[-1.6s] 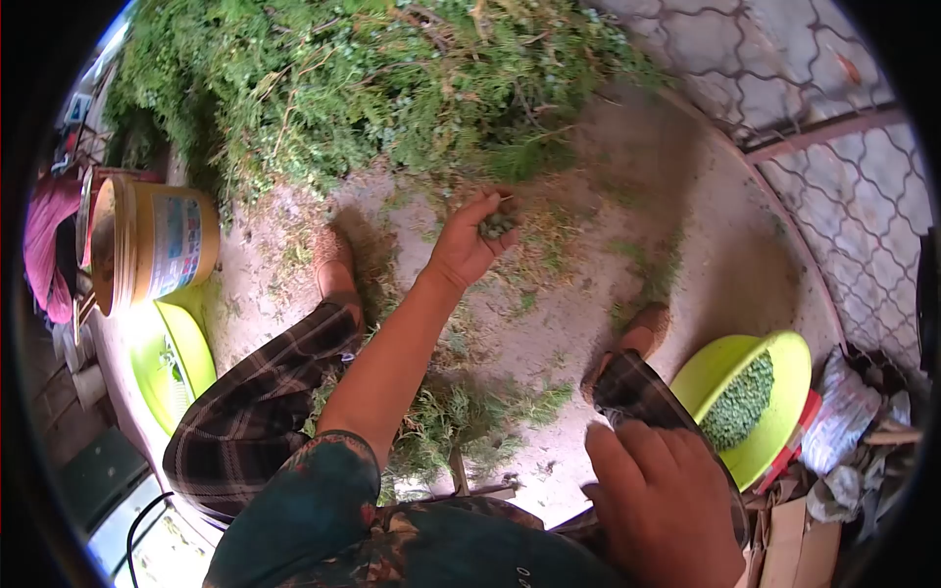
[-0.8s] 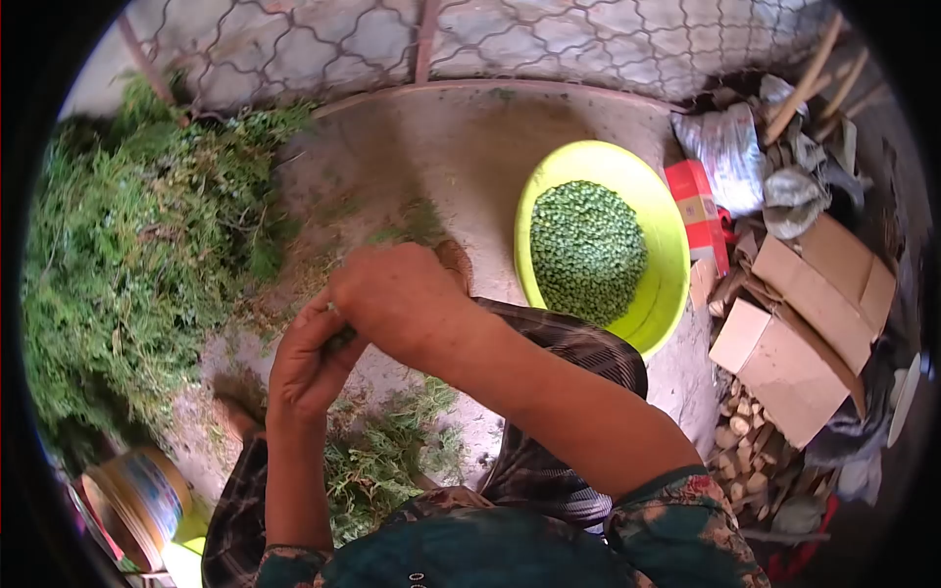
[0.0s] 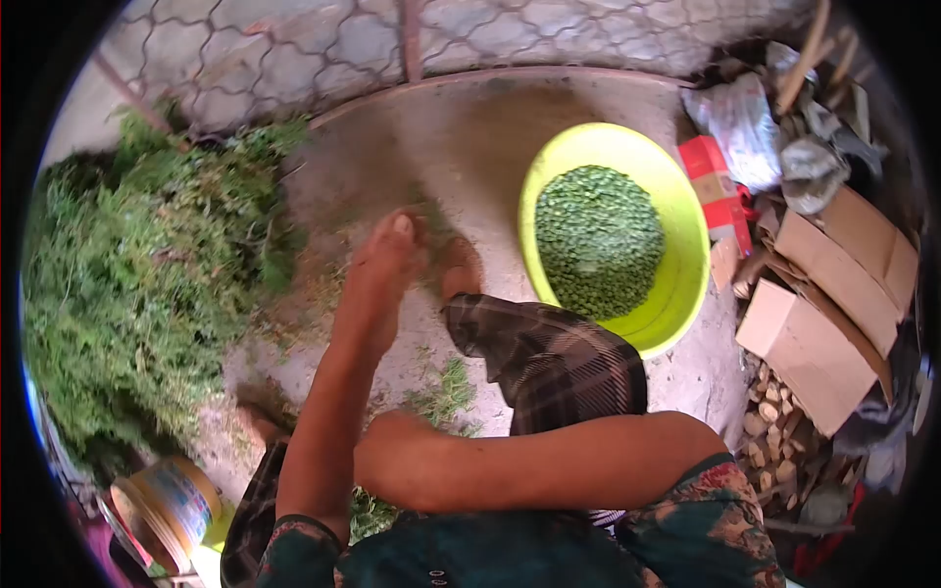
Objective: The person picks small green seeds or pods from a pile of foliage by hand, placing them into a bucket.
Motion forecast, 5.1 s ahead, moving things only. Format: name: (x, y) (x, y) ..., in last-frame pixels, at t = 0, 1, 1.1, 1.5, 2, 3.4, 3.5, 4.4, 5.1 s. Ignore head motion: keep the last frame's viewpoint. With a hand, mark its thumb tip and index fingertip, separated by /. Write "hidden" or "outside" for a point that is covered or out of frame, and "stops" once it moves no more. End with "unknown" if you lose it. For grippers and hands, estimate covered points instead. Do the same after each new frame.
feathery green cypress sprig: hidden hidden hidden hidden hidden (207, 253) (187, 258) (124, 316) (135, 397)
left hand: (402, 216)/(430, 221) (253, 315)/(255, 319) (257, 308)/(257, 316) (258, 338)/(264, 339) (279, 321)/(274, 319) (219, 282)/(219, 276) (189, 293)/(185, 287) (79, 360)/(66, 338) (74, 381)/(67, 367)
right hand: (400, 476)/(400, 471) (351, 426)/(335, 411) (350, 431)/(332, 414) (347, 432)/(326, 415) (339, 429)/(315, 407) (373, 443)/(359, 429) (366, 447)/(351, 436) (200, 259)/(224, 189) (176, 422)/(200, 427)

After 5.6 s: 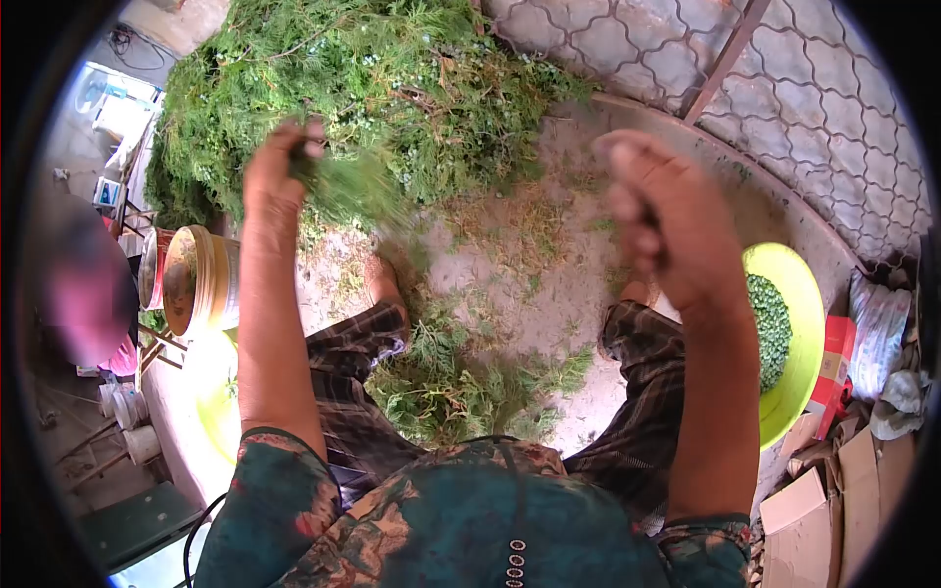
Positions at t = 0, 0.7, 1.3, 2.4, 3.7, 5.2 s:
tiny green cypress twig: hidden hidden hidden hidden (569, 196) (540, 164)
left hand: (298, 131)/(299, 117) (486, 221)/(492, 213) (500, 195)/(491, 181) (507, 174)/(496, 163) (567, 188)/(567, 158) (524, 176)/(539, 155)
right hand: (627, 159)/(607, 170) (738, 149)/(700, 147) (783, 153)/(758, 162) (748, 162)/(735, 151) (618, 177)/(608, 183) (547, 163)/(539, 165)

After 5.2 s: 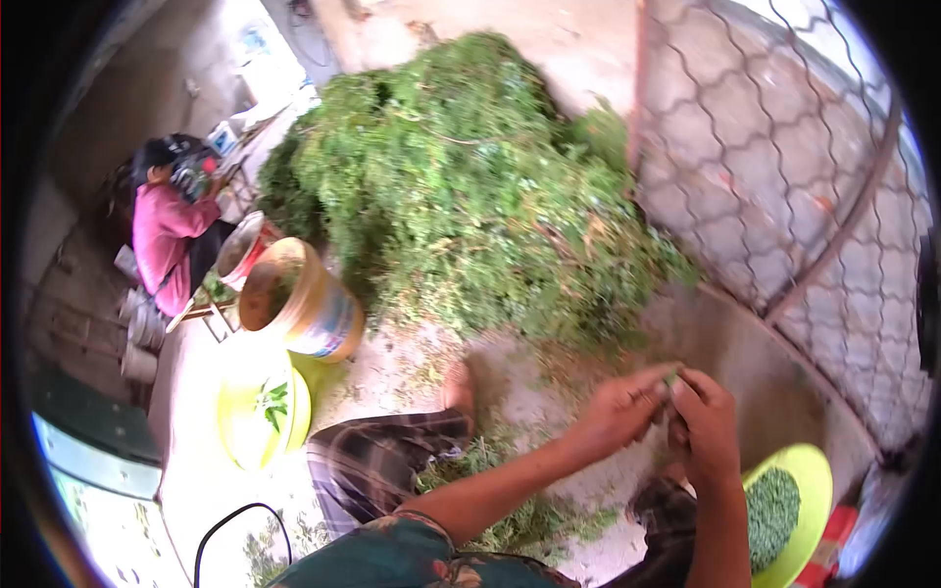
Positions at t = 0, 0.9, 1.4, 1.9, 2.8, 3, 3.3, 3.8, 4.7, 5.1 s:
tiny green cypress twig: (670, 379) (633, 350) (656, 364) (600, 359) hidden hidden hidden hidden hidden hidden
cypress branch with clustered blue-green cones: hidden hidden hidden hidden hidden hidden hidden (617, 354) (617, 341) (618, 376)
left hand: (657, 385)/(669, 368) (629, 357)/(632, 371) (641, 373)/(649, 370) (595, 382)/(586, 379) (677, 392)/(681, 382) (615, 352)/(615, 344) (602, 341)/(607, 325) (607, 380)/(613, 374) (609, 351)/(620, 334) (586, 381)/(589, 377)
right hand: (679, 384)/(669, 378) (681, 369)/(671, 378) (656, 382)/(650, 388) (664, 401)/(651, 402) (686, 384)/(673, 393) (720, 387)/(708, 391) (793, 471)/(798, 469) (671, 419)/(673, 408) (660, 427)/(661, 421) (657, 434)/(656, 429)

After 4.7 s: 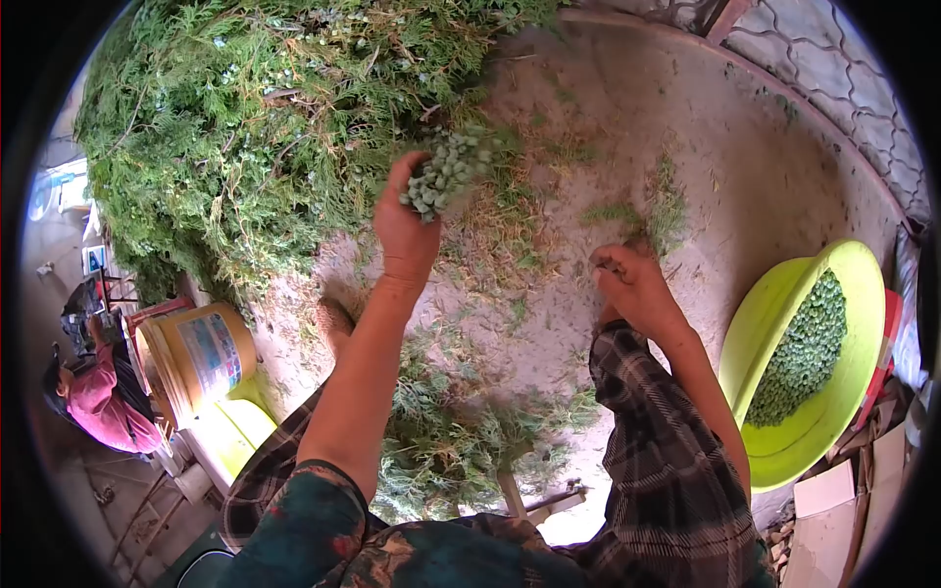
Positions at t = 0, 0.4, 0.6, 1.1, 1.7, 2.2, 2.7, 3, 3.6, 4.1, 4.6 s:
cypress branch with clustered blue-green cones: (445, 173) (497, 212) (497, 212) (466, 200) (175, 336) hidden (85, 467) (68, 435) (97, 497) (128, 550) outside
left hand: (441, 197)/(440, 163) (451, 246)/(455, 236) (450, 223)/(454, 214) (445, 224)/(444, 224) (206, 403)/(194, 351) unknown
right hand: (599, 276)/(597, 260) (600, 284)/(597, 272) (600, 286)/(596, 274) (602, 281)/(599, 267) outside outside outside unknown

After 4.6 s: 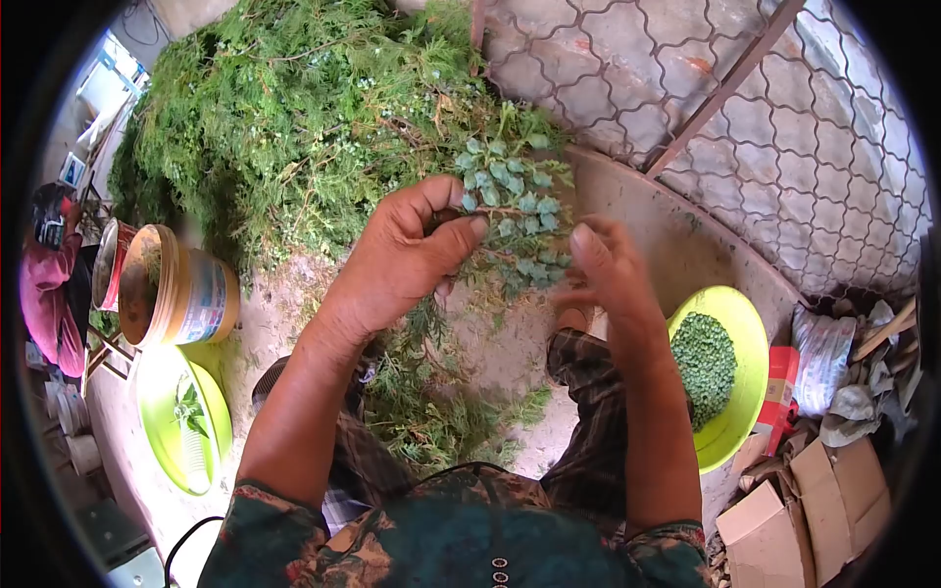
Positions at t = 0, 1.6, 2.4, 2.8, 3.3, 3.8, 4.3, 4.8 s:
cypress branch with clustered blue-green cones: (507, 209) (502, 226) (430, 181) (472, 203) (487, 210) (493, 202) (508, 209) (501, 204)
left hand: (483, 226)/(473, 235) (482, 237)/(473, 239) (407, 192)/(402, 192) (451, 221)/(448, 222) (471, 225)/(467, 230) (482, 212)/(483, 211) (475, 226)/(462, 231) (468, 223)/(471, 228)
right hand: (570, 241)/(561, 239) (605, 235)/(572, 248) (656, 237)/(634, 264) (728, 346)/(732, 342) (530, 270)/(533, 257) (510, 264)/(502, 255) (512, 266)/(500, 270) (509, 265)/(500, 296)

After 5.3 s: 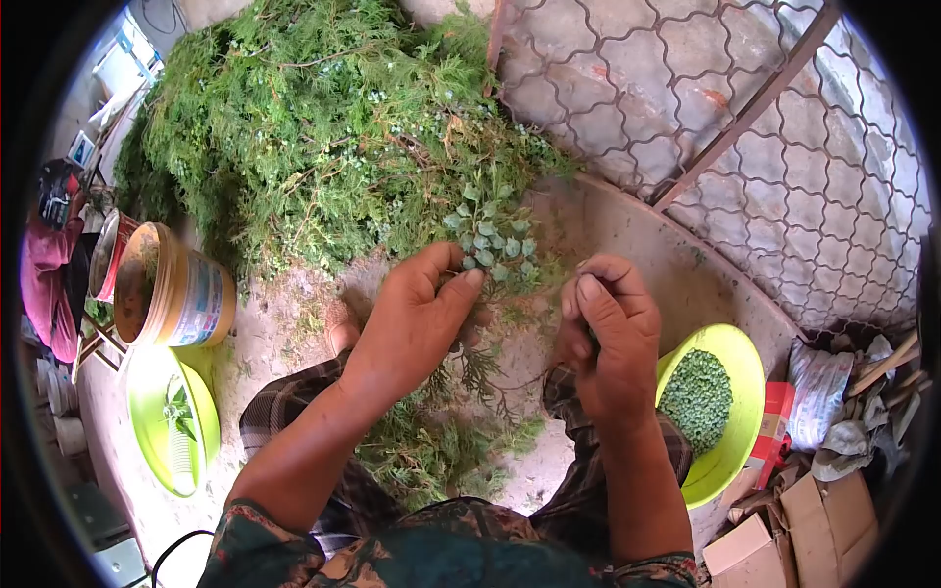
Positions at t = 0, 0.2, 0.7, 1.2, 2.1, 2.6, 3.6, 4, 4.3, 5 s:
cypress branch with clustered blue-green cones: (491, 253) (496, 258) (501, 263) (486, 264) (491, 260) (547, 313) (486, 280) (490, 281) (518, 304) (553, 327)
left hand: (483, 275)/(481, 283) (477, 287)/(470, 294) (474, 300)/(474, 289) (470, 289)/(468, 304) (476, 295)/(466, 302) (515, 346)/(513, 347) (460, 297)/(455, 283) (469, 298)/(460, 274) (498, 331)/(497, 308) (527, 367)/(529, 368)
right hand: (604, 272)/(587, 285) (602, 273)/(595, 266) (479, 287)/(507, 259) (509, 279)/(503, 284) (723, 384)/(749, 371) (510, 373)/(493, 333) (632, 275)/(591, 282) (810, 381)/(803, 375) (716, 440)/(713, 438) (525, 374)/(531, 334)

